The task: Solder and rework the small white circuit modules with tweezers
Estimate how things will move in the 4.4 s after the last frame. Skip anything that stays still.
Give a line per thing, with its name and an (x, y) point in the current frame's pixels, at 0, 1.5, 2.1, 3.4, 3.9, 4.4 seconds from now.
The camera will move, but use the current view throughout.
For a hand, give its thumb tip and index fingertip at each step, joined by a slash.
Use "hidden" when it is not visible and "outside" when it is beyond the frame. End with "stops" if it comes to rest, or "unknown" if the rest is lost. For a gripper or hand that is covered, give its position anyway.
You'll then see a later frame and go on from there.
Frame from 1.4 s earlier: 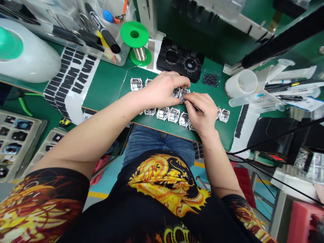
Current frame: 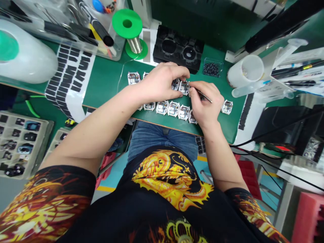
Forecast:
thin dark metal tweezers: (202, 95) (185, 90) (190, 88) (196, 89) (202, 76) (175, 84)
left hand: (179, 93)/(188, 83) (169, 88)/(178, 78) (168, 89)/(178, 77) (168, 89)/(177, 78) (162, 87)/(171, 70) (158, 87)/(163, 73)
right hand: (192, 88)/(186, 85) (175, 86)/(169, 86) (180, 83)/(174, 81) (185, 81)/(180, 80) (187, 71)/(181, 70) (165, 80)/(159, 80)

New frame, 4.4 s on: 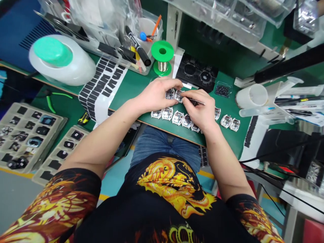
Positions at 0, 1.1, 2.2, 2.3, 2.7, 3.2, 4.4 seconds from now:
thin dark metal tweezers: (193, 101) (193, 100) (195, 98) (196, 97) (196, 99) (197, 99) (202, 99)
right hand: (184, 97)/(179, 96) (184, 96)/(179, 95) (185, 94)/(180, 92) (186, 93)/(181, 92) (186, 96)/(181, 93) (188, 95)/(183, 94) (193, 94)/(187, 94)

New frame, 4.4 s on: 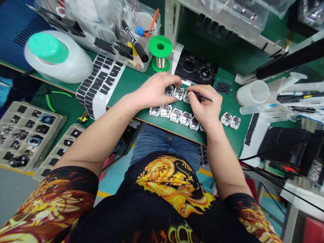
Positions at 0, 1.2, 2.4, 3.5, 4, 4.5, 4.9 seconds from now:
thin dark metal tweezers: (201, 96) (180, 95) (184, 95) (169, 91) (167, 94) (173, 90) (169, 93)
left hand: (174, 98)/(182, 88) (166, 96)/(172, 84) (165, 96)/(171, 85) (152, 94)/(157, 82) stops
right hand: (192, 91)/(186, 91) (170, 92)/(165, 94) (174, 90)/(169, 91) (159, 89)/(153, 90) (156, 91)/(150, 92) (161, 87)/(158, 87) (159, 89)/(153, 89)

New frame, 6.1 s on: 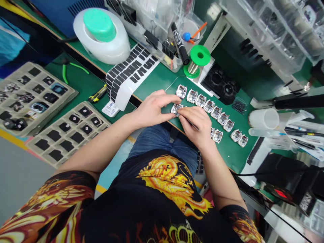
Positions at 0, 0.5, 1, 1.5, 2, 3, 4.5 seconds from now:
thin dark metal tweezers: (190, 122) (186, 125) (190, 123) (186, 124) (198, 119) (198, 127) (199, 128)
left hand: (173, 113)/(181, 103) (173, 113)/(181, 103) (173, 113)/(180, 103) (173, 113)/(180, 103) (173, 114)/(180, 104) (184, 116)/(192, 108) (184, 116)/(192, 109)
right hand: (180, 117)/(175, 113) (179, 119)/(173, 111) (182, 117)/(177, 111) (179, 119)/(174, 112) (188, 111)/(184, 110) (189, 121)/(185, 117) (190, 121)/(188, 115)

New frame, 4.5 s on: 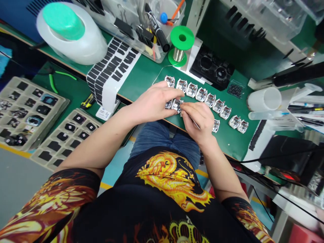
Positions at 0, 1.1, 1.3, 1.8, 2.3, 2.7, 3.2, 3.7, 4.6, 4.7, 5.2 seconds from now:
thin dark metal tweezers: (192, 119) (203, 127) (201, 127) (199, 129) (199, 129) (202, 128) (214, 134) (208, 133) (208, 134) (208, 134) (205, 134)
left hand: (176, 109)/(183, 100) (182, 113)/(187, 108) (185, 116)/(194, 108) (186, 115)/(194, 108) (186, 114)/(193, 108) (185, 114)/(194, 108) (187, 116)/(199, 110) (193, 119)/(202, 114) stops
right hand: (183, 113)/(178, 108) (192, 120)/(188, 117) (190, 121)/(187, 116) (190, 121)/(187, 114) (190, 122)/(187, 116) (193, 120)/(191, 114) (204, 125)/(201, 122) (198, 126)/(195, 121) (200, 125)/(197, 119) (200, 125)/(197, 119) (197, 126)/(195, 120)

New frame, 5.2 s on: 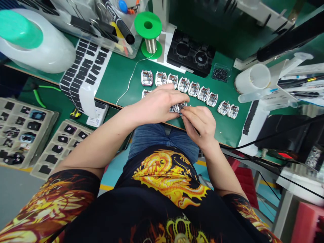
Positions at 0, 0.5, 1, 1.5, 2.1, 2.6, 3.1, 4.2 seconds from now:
thin dark metal tweezers: (192, 126) (194, 125) (192, 126) (197, 126) (210, 130) (206, 131) (204, 130) (201, 132)
left hand: (179, 111)/(187, 106) (179, 111)/(188, 106) (179, 110)/(188, 106) (178, 111)/(188, 106) (184, 115)/(196, 106) (189, 116)/(198, 110) stops
right hand: (184, 119)/(179, 112) (186, 117)/(181, 110) (184, 120)/(179, 112) (187, 118)/(184, 112) (198, 122)/(195, 119) (195, 124)/(192, 119) (194, 124)/(190, 119) (193, 125)/(189, 118)

